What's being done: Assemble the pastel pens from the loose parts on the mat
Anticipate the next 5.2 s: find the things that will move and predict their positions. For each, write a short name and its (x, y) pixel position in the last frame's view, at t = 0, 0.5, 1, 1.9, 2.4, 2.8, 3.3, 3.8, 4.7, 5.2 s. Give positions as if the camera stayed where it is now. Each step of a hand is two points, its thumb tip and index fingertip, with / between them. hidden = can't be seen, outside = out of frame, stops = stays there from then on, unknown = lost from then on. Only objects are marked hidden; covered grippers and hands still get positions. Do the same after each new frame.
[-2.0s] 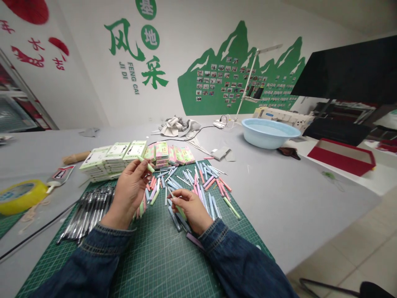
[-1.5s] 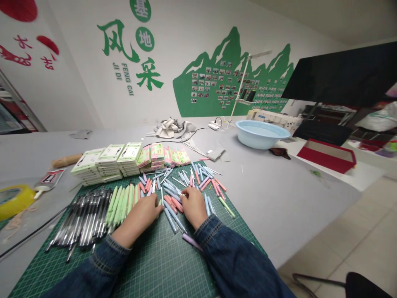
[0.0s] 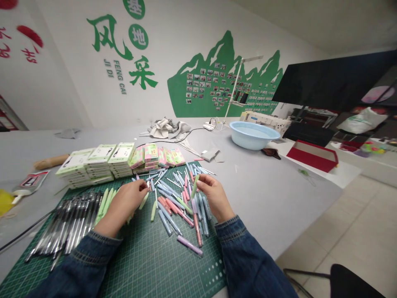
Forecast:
green pen barrel: (195, 186) (187, 187) (188, 188) (186, 192) (176, 198) (175, 198) (170, 201) stops
green pen front section: (144, 200) (144, 200) (144, 200) (144, 200) (144, 200) (144, 200) hidden hidden (145, 170) (157, 174)
thin white pen refill: hidden hidden hidden (153, 186) (157, 186) (159, 182) (164, 187) stops
left hand: (148, 189)/(147, 191) (148, 180)/(149, 182) (157, 178)/(159, 180) (149, 185)/(151, 186) (151, 180)/(152, 180) (151, 172)/(150, 172) (165, 184)/(164, 185) (145, 202)/(142, 205) (146, 168)/(146, 169) (160, 173)/(159, 174)
right hand: (197, 181)/(195, 177) (184, 183)/(186, 182) (185, 184)/(186, 183) (182, 186)/(184, 186) (172, 195)/(173, 194) (171, 196)/(171, 194) (168, 199)/(167, 195) stops

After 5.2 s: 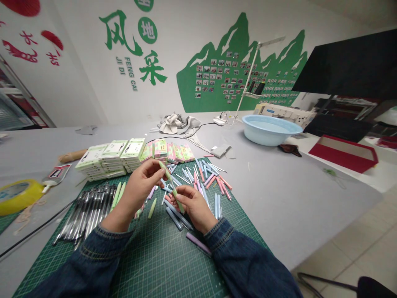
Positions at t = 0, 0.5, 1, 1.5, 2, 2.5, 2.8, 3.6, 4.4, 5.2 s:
green pen front section: (166, 171) (174, 180) (174, 183) (171, 178) (170, 185) (169, 184) (172, 183) (172, 182) (169, 188) (164, 185)
left hand: (168, 170)/(167, 171) (176, 178)/(175, 179) (174, 180)/(177, 180) (176, 179)/(176, 179) (170, 185)/(177, 176) (175, 183)/(179, 179) (175, 184)/(175, 183) (174, 181)/(176, 174) (169, 179)/(173, 180) (163, 173)/(164, 174)
right hand: (176, 196)/(175, 193) (179, 194)/(175, 193) (178, 194)/(173, 195) (174, 199)/(178, 193) (176, 196)/(169, 202) (176, 194)/(170, 201) (177, 193)/(172, 201) (175, 193)/(176, 197) (176, 195)/(169, 204) (184, 188)/(168, 197)

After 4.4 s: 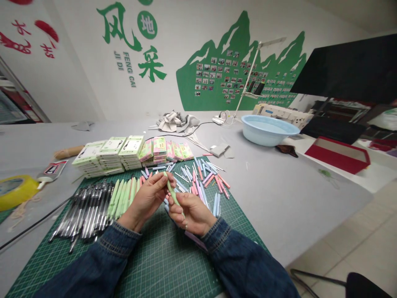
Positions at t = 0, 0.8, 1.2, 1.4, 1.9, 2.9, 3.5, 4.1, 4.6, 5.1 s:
green pen barrel: (177, 203) (177, 202) (176, 197) (177, 197) (173, 196) (172, 198) (176, 194) (175, 195) (175, 204) (178, 206)
green pen front section: (169, 185) (165, 182) (168, 178) (170, 179) (166, 178) (161, 175) (151, 169) (158, 172) (169, 179) (164, 175)
left hand: (169, 177)/(173, 178) (163, 171)/(164, 172) (169, 174)/(168, 175) (169, 176)/(171, 176) (171, 177)/(164, 181) (165, 169)/(162, 174) (151, 159)/(150, 163) (158, 162)/(158, 166) (174, 174)/(171, 179) (168, 169)/(166, 175)
right hand: (176, 193)/(169, 201) (184, 186)/(167, 194) (170, 199)/(175, 198) (171, 198)/(176, 198) (168, 201)/(176, 200) (167, 204)/(174, 202) (169, 200)/(170, 197) (169, 197)/(164, 193) (172, 193)/(165, 199) (175, 195)/(173, 201)

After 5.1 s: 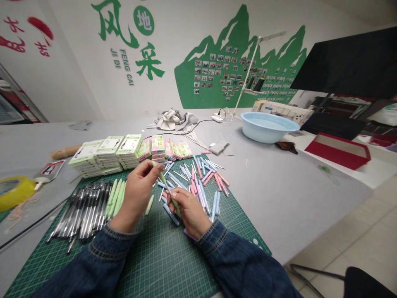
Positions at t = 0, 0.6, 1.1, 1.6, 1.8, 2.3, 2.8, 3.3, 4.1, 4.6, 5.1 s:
green pen front section: (150, 205) (150, 205) (150, 205) (148, 190) (147, 182) (145, 161) (158, 171) (166, 181) (163, 183) stops
green pen front section: (160, 174) (144, 167) (147, 180) (150, 195) (150, 195) (150, 195) (150, 195) hidden hidden hidden hidden
left hand: (164, 168)/(162, 174) (145, 160)/(147, 165) (160, 187)/(158, 188) (147, 200)/(143, 201) (147, 199)/(144, 202) (143, 158)/(141, 157) (158, 168)/(157, 167) (168, 182)/(167, 176) (163, 185)/(168, 181) (163, 186)/(168, 181) (166, 184)/(169, 176)

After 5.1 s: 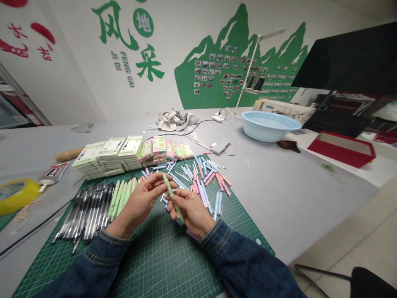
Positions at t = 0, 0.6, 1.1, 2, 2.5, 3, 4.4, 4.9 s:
green pen barrel: (177, 209) (176, 205) (175, 197) (170, 196) (167, 200) (169, 197) (173, 208) (174, 206)
green pen front section: (168, 185) (167, 185) (167, 183) (156, 183) (157, 187) (159, 181) (152, 173) (153, 207)
left hand: (168, 185)/(171, 177) (171, 184)/(174, 177) (168, 182)/(170, 179) (155, 176)/(156, 174) (162, 189)/(158, 191) (168, 184)/(163, 187) (154, 170)/(151, 173) (159, 202)/(153, 203)
right hand: (172, 197)/(169, 199) (173, 194)/(168, 198) (170, 195)/(171, 199) (175, 203)/(164, 191) (167, 203)/(165, 206) (167, 202)/(173, 199) (168, 199)/(164, 195) (169, 197)/(167, 194)

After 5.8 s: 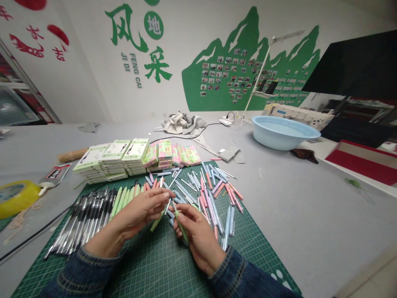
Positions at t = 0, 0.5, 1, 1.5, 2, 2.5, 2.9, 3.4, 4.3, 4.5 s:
green pen barrel: (182, 228) (181, 228) (185, 224) (192, 217) (199, 202) (207, 203) (197, 203) (187, 208) (191, 204) (193, 205)
thin white pen refill: (173, 204) (156, 198) hidden hidden hidden hidden hidden hidden hidden hidden
thin white pen refill: hidden hidden hidden hidden hidden (183, 192) (166, 187) (177, 191) (183, 193) (189, 192)
left hand: (171, 195)/(174, 197) (160, 184)/(157, 188) (171, 186)/(170, 186) (181, 179)/(182, 181) (171, 185)/(173, 187) (178, 188)/(177, 184) (169, 175)/(169, 176) (169, 174)/(169, 176) (174, 191)/(176, 188) (171, 197)/(175, 184)
right hand: (178, 214)/(174, 210) (177, 216)/(170, 216) (182, 210)/(176, 213) (189, 205)/(184, 206) (198, 197)/(199, 194) (197, 199)/(196, 205) (194, 200)/(188, 198) (184, 206)/(179, 204) (188, 204)/(184, 200) (189, 204)/(185, 200)

